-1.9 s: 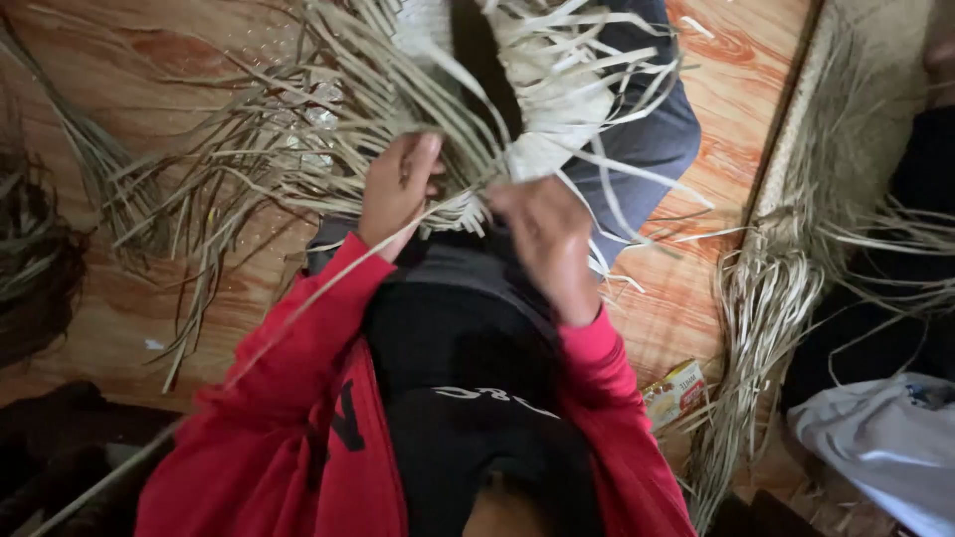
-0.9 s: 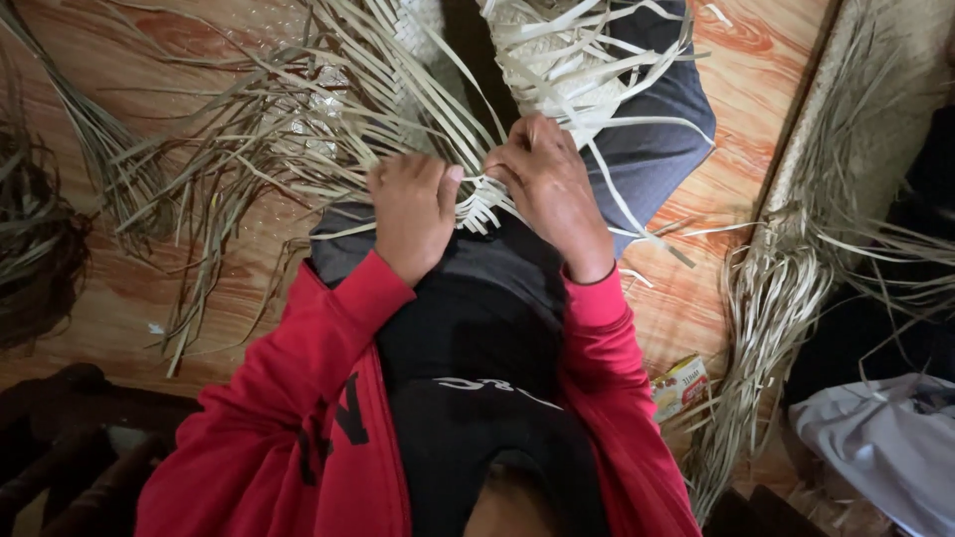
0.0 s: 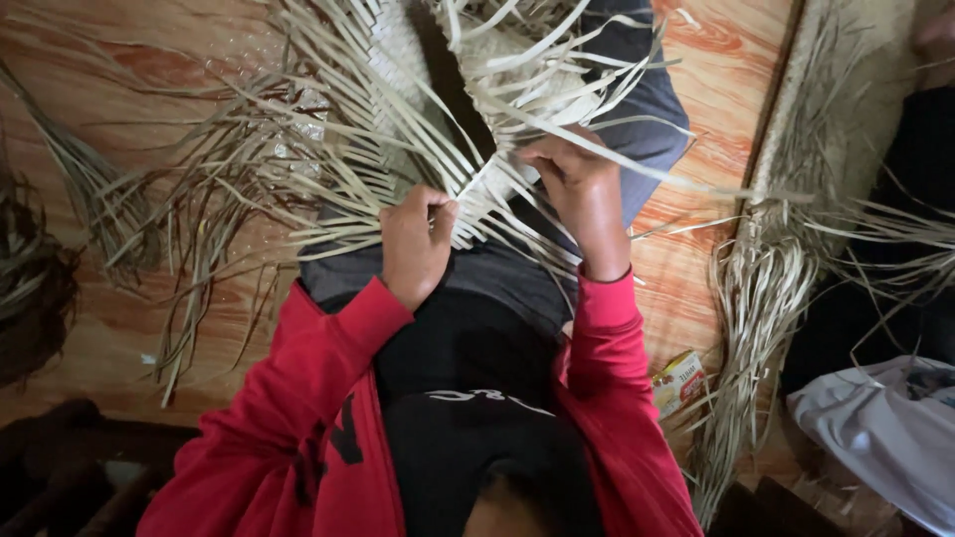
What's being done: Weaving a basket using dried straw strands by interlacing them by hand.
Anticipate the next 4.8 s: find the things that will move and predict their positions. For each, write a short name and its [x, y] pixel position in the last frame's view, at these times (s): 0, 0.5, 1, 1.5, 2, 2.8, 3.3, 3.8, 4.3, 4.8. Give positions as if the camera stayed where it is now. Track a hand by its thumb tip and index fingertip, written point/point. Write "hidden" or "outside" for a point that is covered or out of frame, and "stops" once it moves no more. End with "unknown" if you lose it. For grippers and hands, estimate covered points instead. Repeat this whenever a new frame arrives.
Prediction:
left hand: [456, 206]/[447, 203] [446, 191]/[442, 190] [438, 194]/[437, 188] [437, 192]/[444, 188] [443, 191]/[448, 191] [445, 177]/[442, 170] [448, 177]/[443, 181] [455, 169]/[456, 167] [468, 179]/[471, 163] [484, 167]/[483, 162]
right hand: [523, 156]/[519, 154] [494, 171]/[475, 161] [469, 184]/[449, 174] [448, 203]/[448, 199] [456, 184]/[449, 183] [468, 200]/[461, 194] [453, 166]/[450, 166] [479, 185]/[474, 183] [477, 155]/[471, 135] [502, 177]/[491, 178]

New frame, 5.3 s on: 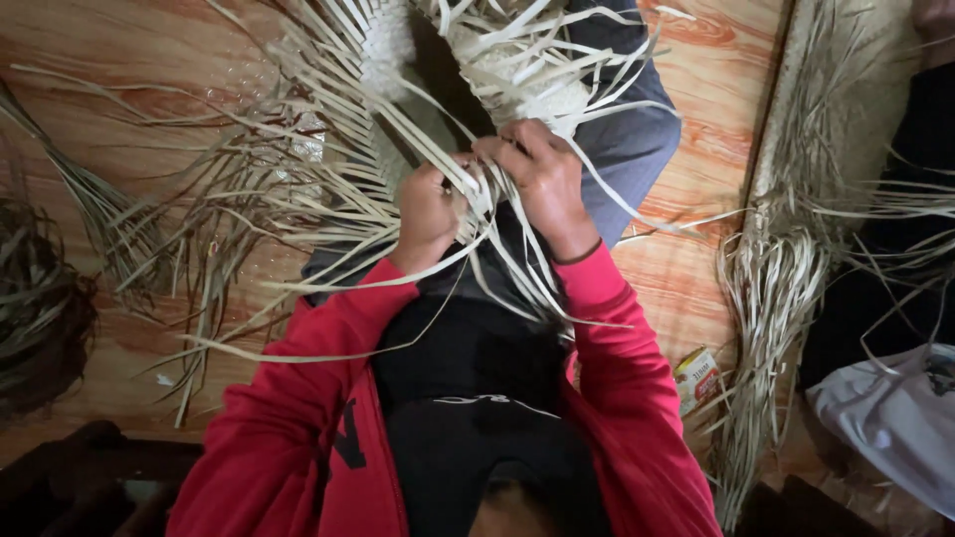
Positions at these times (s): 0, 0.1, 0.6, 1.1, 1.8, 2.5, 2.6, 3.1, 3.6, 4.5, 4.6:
partly woven straw basket: [460, 98] [460, 102] [457, 107] [464, 114] [462, 109] [466, 108] [473, 108] [467, 136] [459, 139] [454, 130] [456, 129]
left hand: [475, 178]/[475, 164] [484, 166]/[479, 141] [472, 168]/[481, 157] [477, 175]/[489, 169] [485, 156]/[480, 162] [499, 194]/[490, 154] [502, 194]/[502, 155] [487, 184]/[480, 176] [477, 193]/[476, 187] [459, 193]/[456, 184] [459, 199]/[457, 184]
right hand: [480, 150]/[475, 143] [482, 144]/[481, 121] [496, 178]/[495, 177] [500, 152]/[490, 148] [486, 203]/[500, 162] [444, 273]/[471, 189] [439, 276]/[475, 188] [660, 270]/[688, 291] [889, 388]/[881, 396] [599, 261]/[598, 240] [841, 311]/[845, 250]

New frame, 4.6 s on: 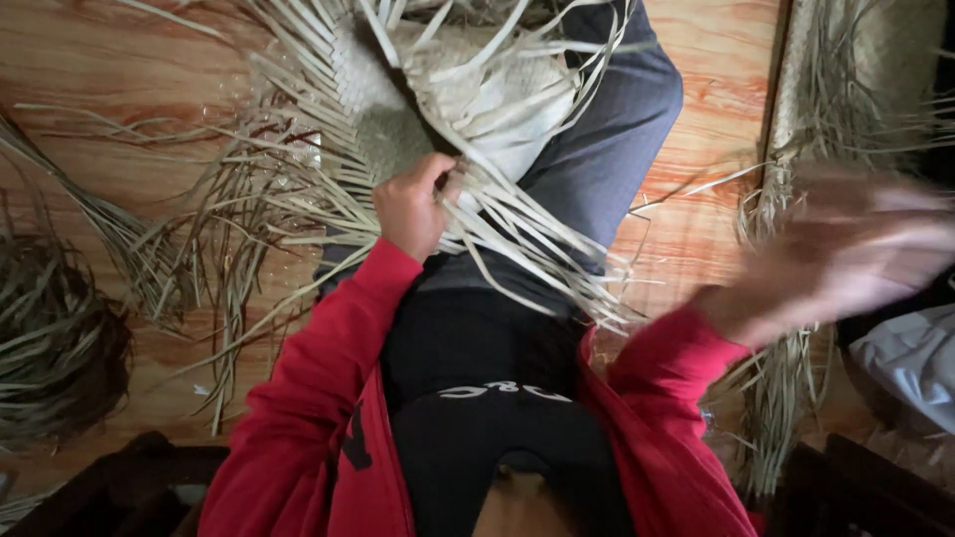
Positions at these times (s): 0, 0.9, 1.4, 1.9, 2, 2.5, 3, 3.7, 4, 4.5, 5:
partly woven straw basket: [445, 113] [451, 120] [446, 103] [432, 112] [427, 114] [427, 113] [425, 114] [422, 119] [412, 117] [424, 111] [403, 108]
left hand: [457, 185]/[452, 170] [256, 49]/[257, 60] [452, 190]/[430, 188] [399, 180]/[379, 195] [412, 178]/[379, 195] [435, 166]/[421, 161] [436, 163]/[430, 163] [380, 214]/[372, 199] [305, 233]/[306, 211] [211, 258]/[219, 258] [156, 205]/[162, 180]
right hand: [870, 261]/[870, 194] [481, 212]/[466, 170] [447, 230]/[473, 161] [435, 247]/[438, 212] [429, 249]/[432, 222] [434, 238]/[441, 224] [477, 222]/[477, 231] [367, 280]/[348, 271] [537, 72]/[535, 12] [518, 192]/[502, 177] [422, 168]/[404, 139]

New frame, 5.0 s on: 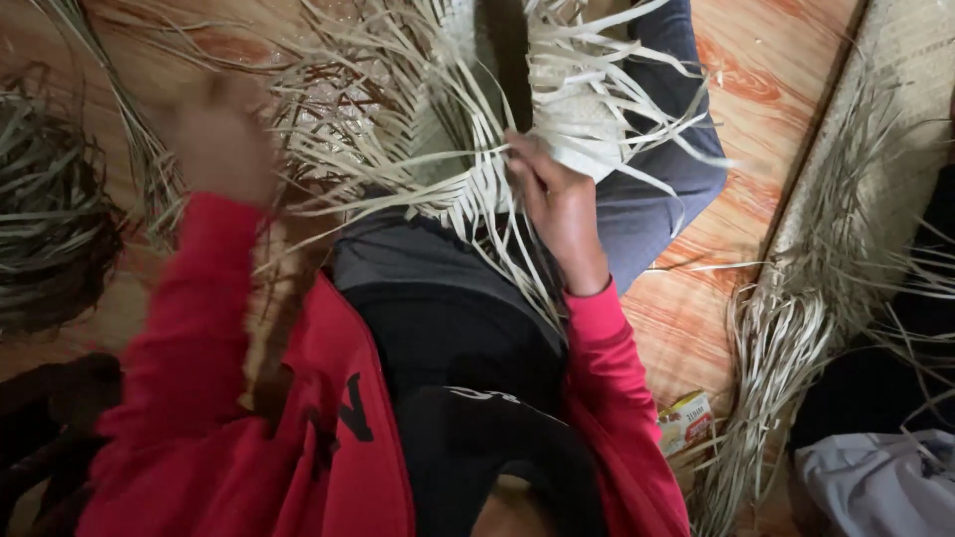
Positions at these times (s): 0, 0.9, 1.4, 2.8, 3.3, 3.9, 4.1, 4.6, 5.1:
left hand: [240, 121]/[254, 99] [458, 176]/[461, 173] [454, 178]/[451, 173] [460, 184]/[466, 183] [456, 187]/[466, 180] [468, 182]/[472, 176] [474, 182]/[475, 169] [468, 182]/[470, 169] [479, 169]/[480, 171]
right hand: [514, 168]/[510, 135] [484, 163]/[491, 161] [523, 186]/[530, 176] [469, 174]/[484, 175] [477, 201]/[478, 202] [479, 167]/[472, 173] [482, 153]/[481, 157] [479, 160]/[485, 154] [496, 181]/[487, 180]

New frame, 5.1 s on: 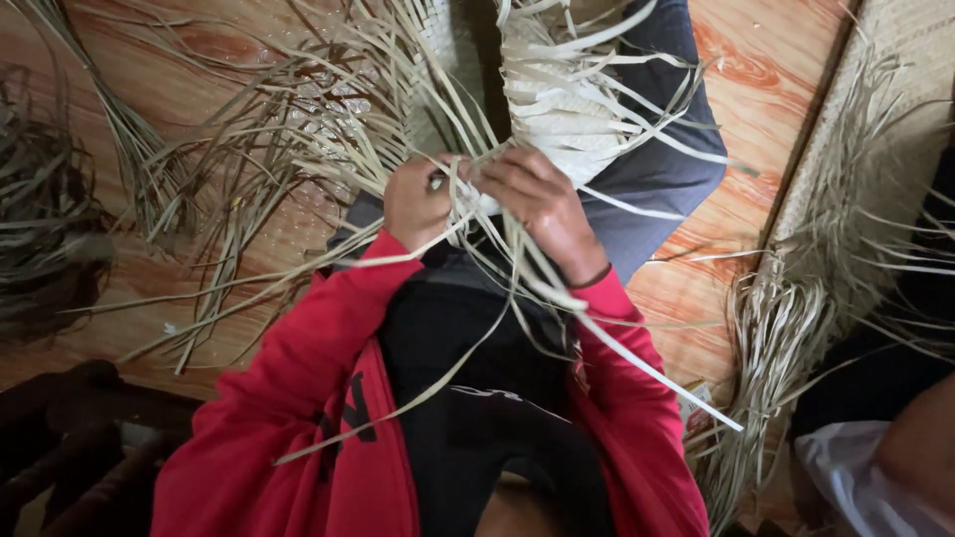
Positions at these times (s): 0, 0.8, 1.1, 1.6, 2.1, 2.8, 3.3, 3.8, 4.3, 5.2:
partly woven straw basket: [500, 101] [504, 101] [501, 101] [501, 101] [499, 103] [504, 101] [506, 100] [507, 101] [505, 99] [517, 127]
left hand: [465, 169]/[467, 171] [469, 167]/[462, 164] [482, 171]/[488, 167] [471, 166]/[474, 161] [462, 175]/[470, 153] [479, 180]/[476, 156] [490, 178]/[478, 183] [490, 171]/[474, 177] [491, 175]/[480, 171] [474, 191]/[480, 163]
right hand: [482, 182]/[474, 180] [492, 189]/[492, 181] [491, 169]/[487, 161] [501, 178]/[501, 178] [505, 187]/[507, 186] [494, 146]/[500, 141] [513, 181]/[509, 174] [516, 204]/[510, 194] [534, 146]/[542, 155] [500, 193]/[523, 159]

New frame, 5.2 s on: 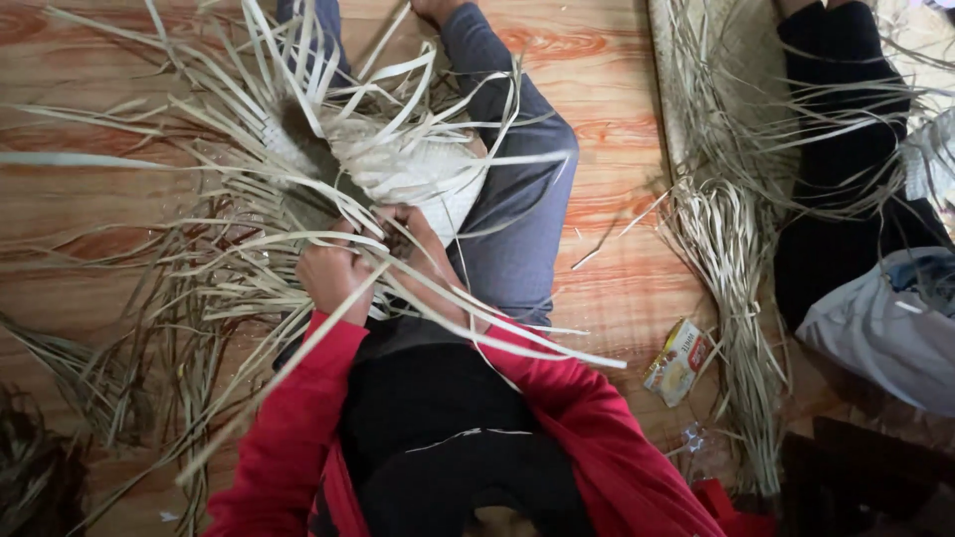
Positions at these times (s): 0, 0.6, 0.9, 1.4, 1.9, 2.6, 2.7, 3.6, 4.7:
partly woven straw basket: [366, 186] [359, 184] [354, 188] [345, 193] [349, 192] [337, 178] [336, 179] [352, 175] [332, 180]
left hand: [368, 253]/[358, 228] [368, 243]/[352, 247] [368, 224]/[350, 230] [356, 219]/[344, 230] [175, 159]/[168, 154] [364, 217]/[344, 264] [365, 220]/[353, 261] [142, 411]/[76, 382] [333, 258]/[332, 256]
right hand: [366, 251]/[378, 211] [440, 251]/[423, 259] [793, 219]/[798, 202] [416, 304]/[402, 276] [373, 278]/[381, 231] [415, 210]/[417, 214] [408, 217]/[409, 226] [403, 211]/[388, 193] [372, 263]/[359, 262]

